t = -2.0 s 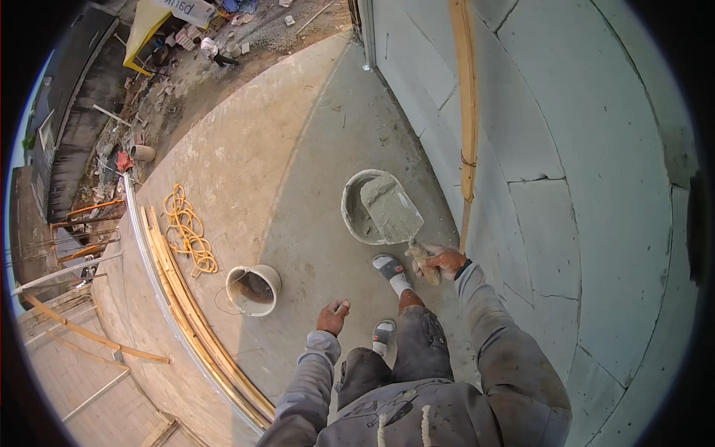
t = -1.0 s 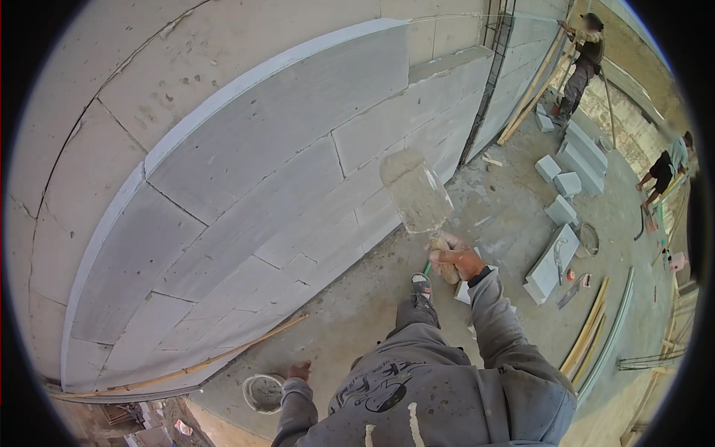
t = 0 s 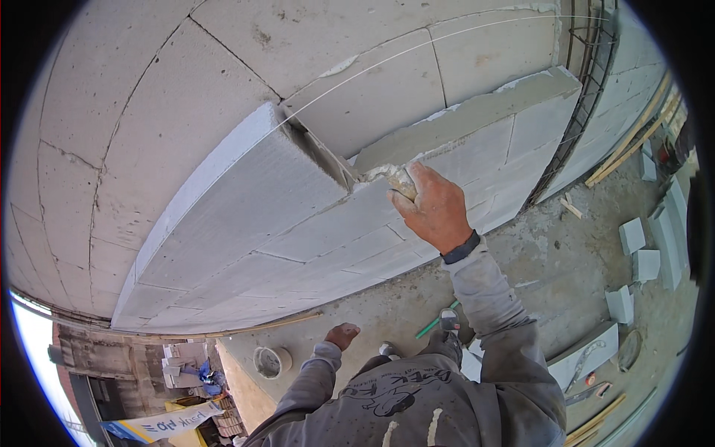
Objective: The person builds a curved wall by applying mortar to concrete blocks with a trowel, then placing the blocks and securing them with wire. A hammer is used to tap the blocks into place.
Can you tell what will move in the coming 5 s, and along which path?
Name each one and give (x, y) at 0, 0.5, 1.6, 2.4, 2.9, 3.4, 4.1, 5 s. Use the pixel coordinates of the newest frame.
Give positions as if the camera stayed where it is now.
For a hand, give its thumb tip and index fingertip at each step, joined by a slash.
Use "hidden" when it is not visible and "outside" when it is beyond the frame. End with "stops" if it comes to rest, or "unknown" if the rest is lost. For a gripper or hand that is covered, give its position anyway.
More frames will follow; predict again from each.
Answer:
mortar trowel with wooden handle: (338, 169) (355, 199) (375, 192) (371, 283) (301, 331) (264, 374) (280, 358) (265, 393)
left hand: (358, 329)/(356, 328) (376, 337)/(374, 336) (393, 322)/(388, 321) (376, 345)/(374, 345) (333, 416)/(338, 417) (365, 437)/(375, 438) (302, 417)/(310, 417) (428, 429)/(438, 427)
right hand: (397, 195)/(411, 176) (418, 234)/(425, 212) (424, 250)/(442, 234) (410, 323)/(421, 310) (326, 336)/(328, 330) (278, 371)/(282, 367) (286, 351)/(292, 348) (306, 416)/(305, 415)

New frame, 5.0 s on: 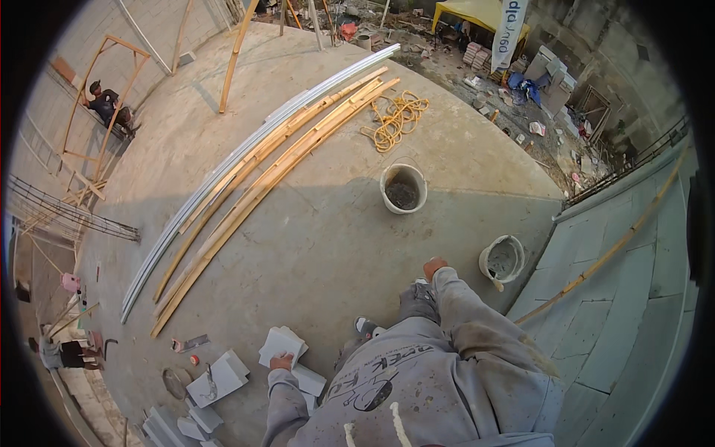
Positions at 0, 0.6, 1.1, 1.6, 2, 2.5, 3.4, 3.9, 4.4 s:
curved metal sickle: (210, 383) (210, 383) (210, 383) (210, 383) (208, 374) (218, 392) (242, 402) stops
long light-grey concrete block: (218, 378) (218, 378) (218, 378) (218, 378) (218, 378) (218, 378) (210, 365) (209, 365) (204, 368)
left hand: (292, 351)/(285, 348) (343, 389)/(346, 389) (264, 372)/(270, 373) (249, 390)/(255, 388) (253, 373)/(258, 370) (253, 343)/(261, 336) (245, 353)/(250, 341) (260, 356)/(266, 343) (240, 342)/(248, 336)
right hand: (433, 276)/(435, 273) (299, 230)/(309, 230) (190, 314)/(194, 307) (193, 334)/(192, 325) (215, 352)/(208, 345) (213, 374)/(212, 373) (193, 379)/(189, 373) (190, 386)/(190, 384) (194, 382)/(193, 384)

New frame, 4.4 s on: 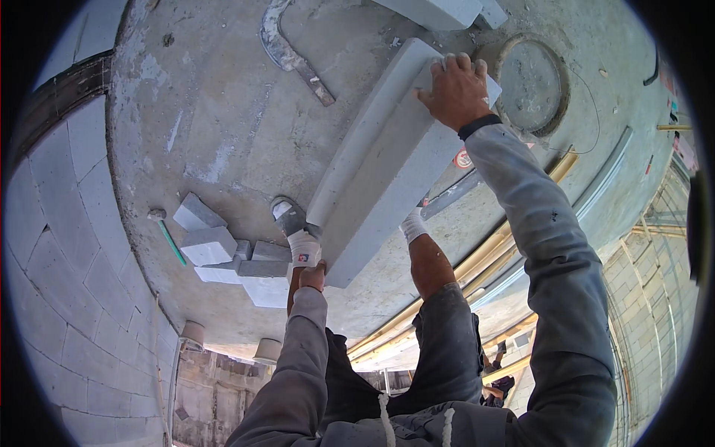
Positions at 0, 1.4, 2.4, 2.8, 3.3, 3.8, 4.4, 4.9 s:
long light-grey concrete block: (397, 173) (80, 413) hidden hidden hidden hidden hidden hidden
left hand: (328, 259)/(321, 270) (128, 390)/(130, 348) unknown

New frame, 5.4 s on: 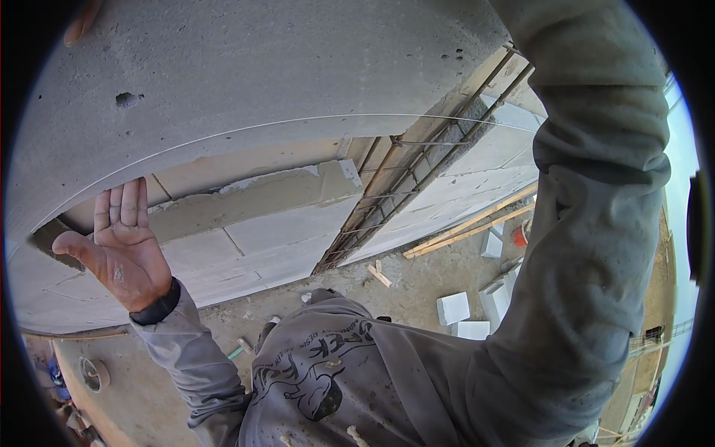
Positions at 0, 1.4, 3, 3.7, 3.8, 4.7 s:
long light-grey concrete block: (223, 78) (108, 122) (172, 161) (151, 183) (150, 183) (161, 180)
right hand: (211, 7)/outside (116, 33)/outside (159, 135)/(162, 75) (175, 148)/(165, 88) (176, 148)/(165, 88) (167, 162)/(166, 87)

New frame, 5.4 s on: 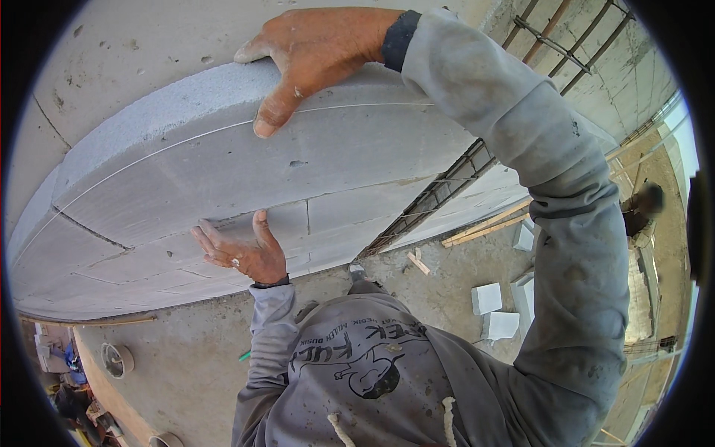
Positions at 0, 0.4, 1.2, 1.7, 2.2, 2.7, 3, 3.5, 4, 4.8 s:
long light-grey concrete block: (251, 156) (219, 154) (192, 172) (198, 174) (344, 107) (296, 130) (274, 115) (268, 122) (195, 144) (312, 134)
left hand: (262, 211)/(204, 223) (270, 209)/(212, 221) (47, 178)/(52, 184) (54, 194)/(56, 184) (50, 178)/(48, 191) (55, 152)/(40, 182) (52, 146)/(35, 176) (48, 156)/(33, 185) (64, 154)/(49, 187) (70, 153)/(53, 183)
right hand: (273, 132)/(261, 62) (270, 116)/(267, 52) (255, 87)/(261, 55) (262, 118)/(262, 57) (251, 165)/(261, 72) (404, 195)/(432, 176) (401, 195)/(426, 176) (393, 212)/(423, 180) (425, 131)/(462, 67) (484, 101)/(477, 98)

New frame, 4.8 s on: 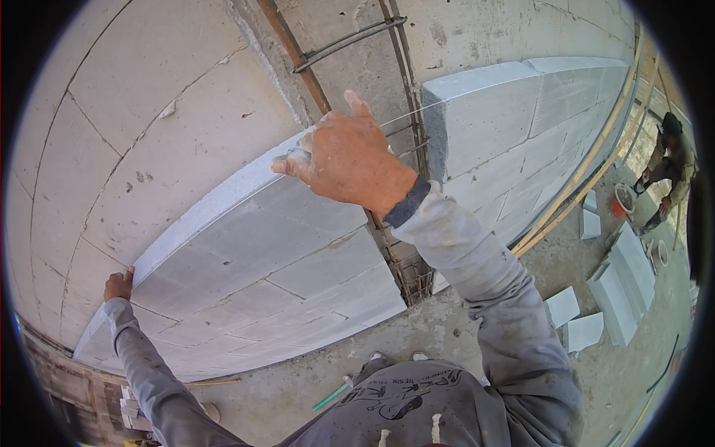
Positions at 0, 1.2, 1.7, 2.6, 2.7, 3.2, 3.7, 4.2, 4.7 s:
long light-grey concrete block: (251, 229) (230, 235) (233, 232) (249, 221) (248, 225) (249, 224) (250, 231) (254, 226) (247, 238)
left hand: (130, 265)/(123, 281) (141, 257)/(133, 270) (139, 257)/(131, 269) (137, 260)/(132, 272) (137, 262)/(132, 275) (134, 266)/(130, 280) (127, 275)/(127, 283) (124, 275)/(123, 281) (126, 282)/(125, 287)
right hand: (286, 167)/(321, 150) (275, 180)/(313, 155) (276, 186)/(306, 152) (257, 80)/(277, 50) (255, 9)/outside outside outside outside outside

